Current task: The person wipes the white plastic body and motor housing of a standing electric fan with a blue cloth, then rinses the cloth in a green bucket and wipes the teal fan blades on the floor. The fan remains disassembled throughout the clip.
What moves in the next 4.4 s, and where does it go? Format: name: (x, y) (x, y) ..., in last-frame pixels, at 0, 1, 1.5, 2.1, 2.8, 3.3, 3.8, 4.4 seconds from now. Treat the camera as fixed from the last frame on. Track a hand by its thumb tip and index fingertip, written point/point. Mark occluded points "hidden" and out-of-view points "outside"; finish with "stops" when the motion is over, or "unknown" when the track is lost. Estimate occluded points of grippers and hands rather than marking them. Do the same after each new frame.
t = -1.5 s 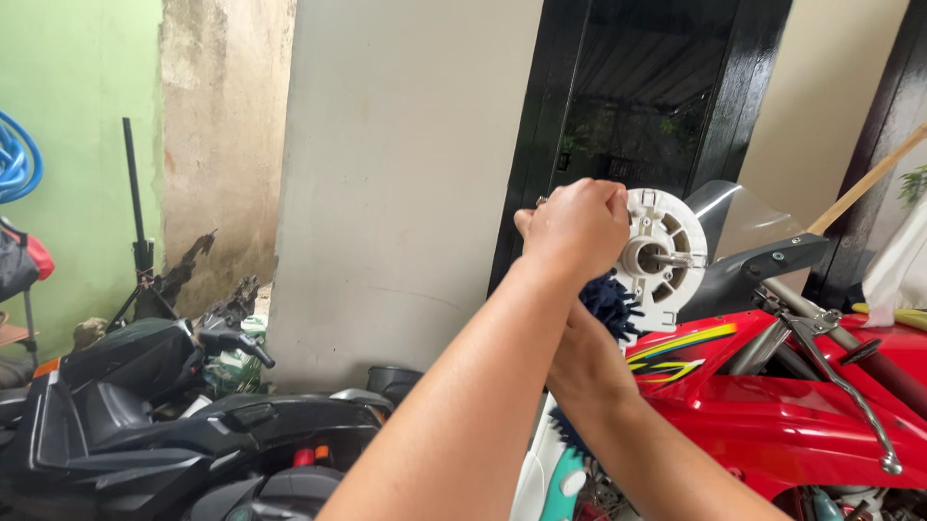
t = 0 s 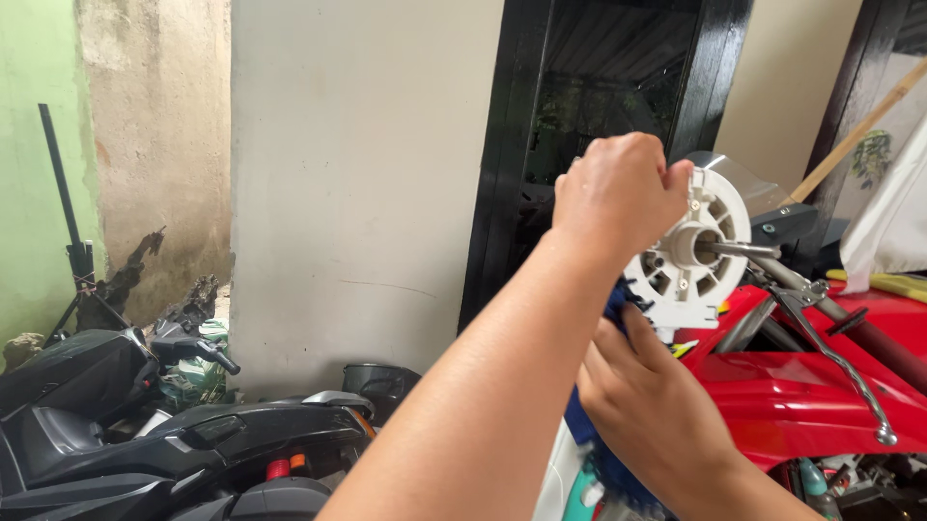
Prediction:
blue microfiber cloth: (605, 405) (731, 249) (703, 300) (791, 382) (697, 355) (742, 334) (655, 375) (716, 362)
white standing fan body: (688, 249) (629, 241) (641, 238) (635, 238) (636, 231) stops
left hand: (689, 168)/(658, 187) (592, 149)/(594, 167) (599, 144)/(605, 168) (612, 149)/(600, 175) (603, 147)/(599, 176) (611, 148)/(595, 172) (617, 146)/(607, 173) (610, 146)/(599, 171)
right hand: (599, 385)/(585, 340) (659, 119)/(606, 140) (627, 167)/(595, 175) (746, 291)/(744, 244) (707, 235)/(697, 248) (703, 230)/(695, 181) (680, 281)/(708, 241) (674, 266)/(686, 245)

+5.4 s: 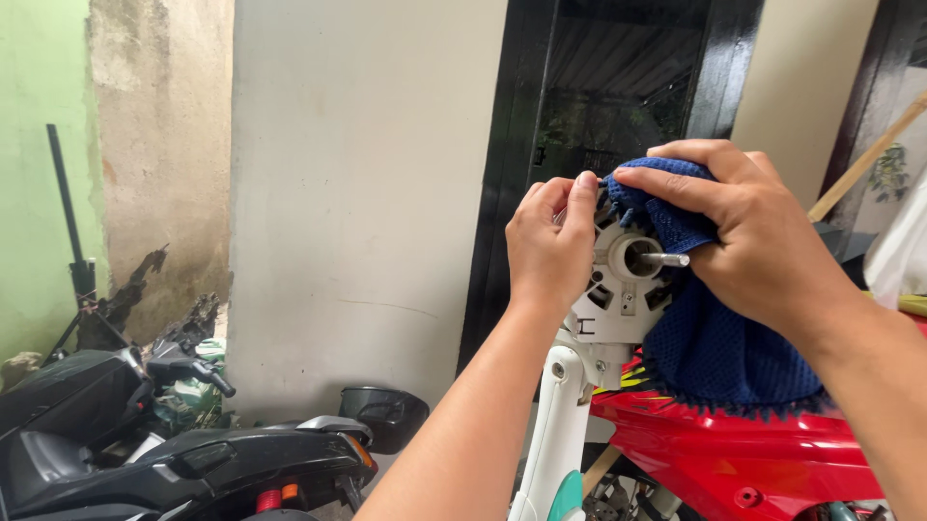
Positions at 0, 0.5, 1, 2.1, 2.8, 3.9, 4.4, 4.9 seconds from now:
blue microfiber cloth: (710, 304) (629, 420) (591, 410) (628, 433) (633, 460) outside outside outside
white standing fan body: (626, 260) (612, 252) (628, 254) (629, 256) (620, 255) (647, 256) outside outside
left hand: (588, 175)/(591, 195) (578, 167)/(571, 187) (588, 177)/(587, 192) (597, 176)/(585, 192) (587, 172)/(579, 193) (578, 252)/(571, 215) (675, 449)/(699, 412) outside
right hand: (684, 245)/(628, 179) (652, 378)/(651, 293) (612, 375)/(580, 275) (624, 390)/(619, 312) (655, 401)/(665, 325) (706, 491)/(671, 408) outside outside

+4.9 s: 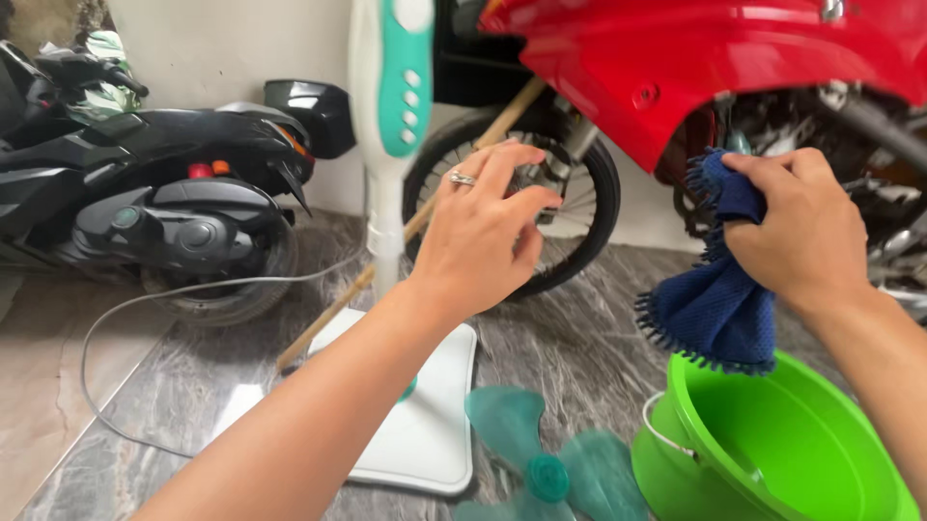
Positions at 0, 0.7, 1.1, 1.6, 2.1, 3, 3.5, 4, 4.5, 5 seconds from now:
blue microfiber cloth: (717, 282) (744, 371) (713, 385) (682, 408) (685, 407) (699, 411) (691, 442) (691, 430) (724, 392) (808, 366)
left hand: (528, 229)/(553, 204) (689, 372)/(704, 356) (711, 416)/(707, 399) (678, 421)/(669, 406) (664, 425)/(656, 416) (712, 370)/(692, 365) (692, 383)/(674, 367) (685, 384)/(674, 367) (723, 411)/(702, 339) (831, 409)/(724, 315)
right hand: (738, 214)/(727, 160) (762, 324)/(770, 288) (721, 352)/(715, 342) (692, 386)/(670, 372) (694, 371)/(673, 358) (703, 417)/(700, 411) (678, 427)/(675, 418) (684, 412)/(680, 406) (731, 384)/(724, 378) (850, 360)/(829, 351)

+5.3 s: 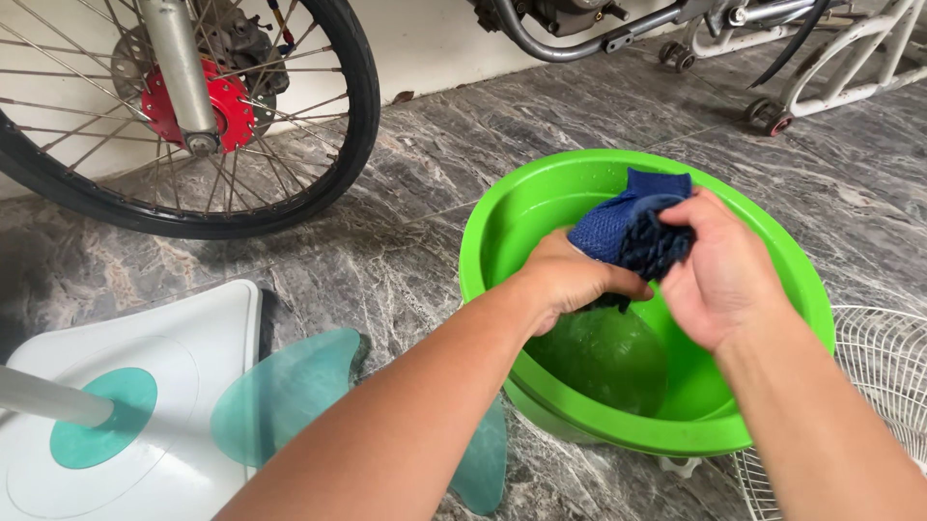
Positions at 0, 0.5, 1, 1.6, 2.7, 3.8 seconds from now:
blue microfiber cloth: (634, 234) (642, 243) (628, 234) (621, 221) (428, 416) (444, 406)
teal three-blade fan propeller: (326, 420) (326, 420) (326, 420) (326, 420) (326, 420) (350, 425)
left hand: (649, 289)/(599, 240) (644, 317)/(632, 296) (660, 325)/(624, 296) (636, 300)/(606, 266) (387, 414)/(379, 334) (389, 444)/(371, 396)
right hand: (673, 209)/(661, 189) (617, 255)/(616, 175) (603, 239)/(611, 232) (602, 222)/(622, 215) (409, 406)/(373, 364) (413, 414)/(400, 382)

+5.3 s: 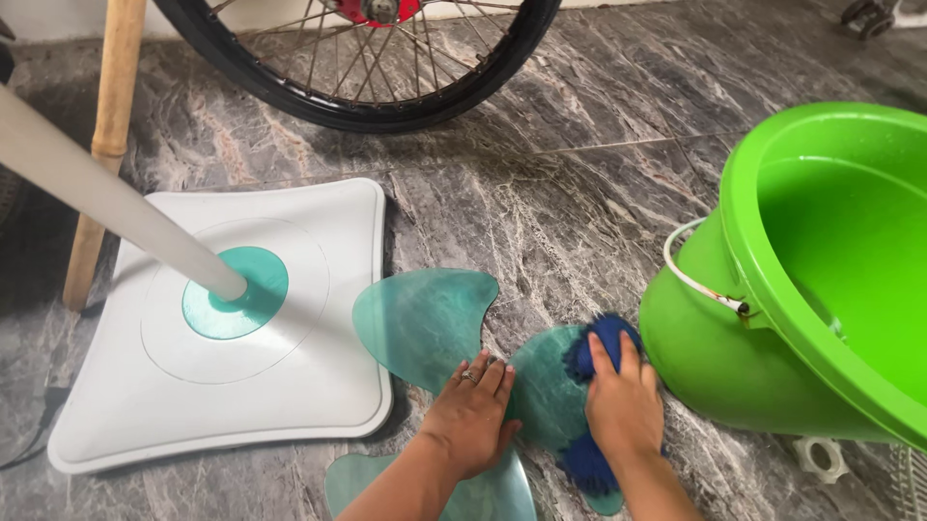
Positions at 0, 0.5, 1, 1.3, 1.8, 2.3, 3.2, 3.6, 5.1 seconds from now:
blue microfiber cloth: (597, 398) (603, 452) (566, 398) (600, 459) (578, 426) (593, 435) (593, 435) (548, 483) (551, 473)
teal three-blade fan propeller: (485, 405) (490, 392) (480, 403) (486, 403) (479, 405) (478, 405) (509, 331) (511, 337) (515, 338)
green plastic bucket: (804, 275) (804, 275) (804, 275) (804, 275) (804, 275) (703, 302) (755, 267) stops
left hand: (515, 423)/(507, 367) (520, 427)/(512, 368) (513, 432)/(506, 372) (516, 436)/(512, 375) (512, 434)/(510, 376) (500, 426)/(503, 381) (513, 356)/(514, 317) (517, 365)/(512, 320) (511, 367)/(515, 333)
right hand: (596, 382)/(594, 336) (604, 469)/(592, 441) (580, 443)/(552, 387) (633, 497)/(587, 464) (596, 461)/(549, 405) (688, 426)/(648, 393) (610, 358)/(612, 335) (551, 520)/(528, 424) (576, 477)/(533, 438)

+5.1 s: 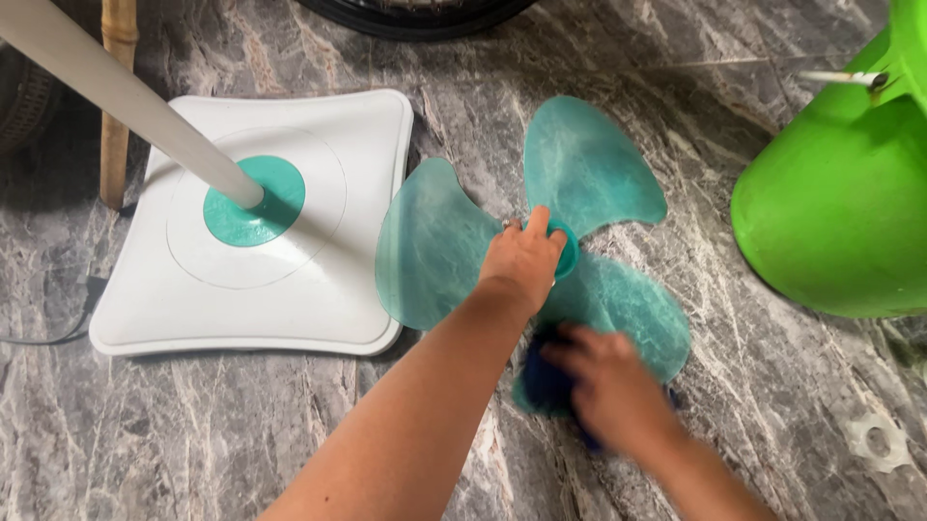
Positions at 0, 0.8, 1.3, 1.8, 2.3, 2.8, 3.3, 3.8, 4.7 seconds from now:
blue microfiber cloth: (568, 381) (689, 337) (634, 272) (644, 328) (623, 278) (653, 344) (670, 330) (664, 338) (741, 463)
teal three-blade fan propeller: (546, 249) (563, 280) (565, 280) (561, 289) (547, 290) (558, 287) (560, 287) (553, 288) (569, 294)
left hand: (539, 278)/(547, 244) (563, 311)/(591, 297) (590, 311)/(583, 249) (587, 313)/(573, 261) (569, 323)/(560, 271) (582, 309)/(564, 263) (582, 311)/(570, 263) (582, 307)/(566, 262) (588, 324)/(589, 277)
right hand: (590, 388)/(551, 348) (714, 322)/(705, 275) (638, 270)/(645, 210) (644, 359)/(615, 307) (617, 266)/(615, 228) (646, 351)/(642, 302) (663, 305)/(661, 261) (660, 321)/(658, 274) (739, 447)/(712, 391)

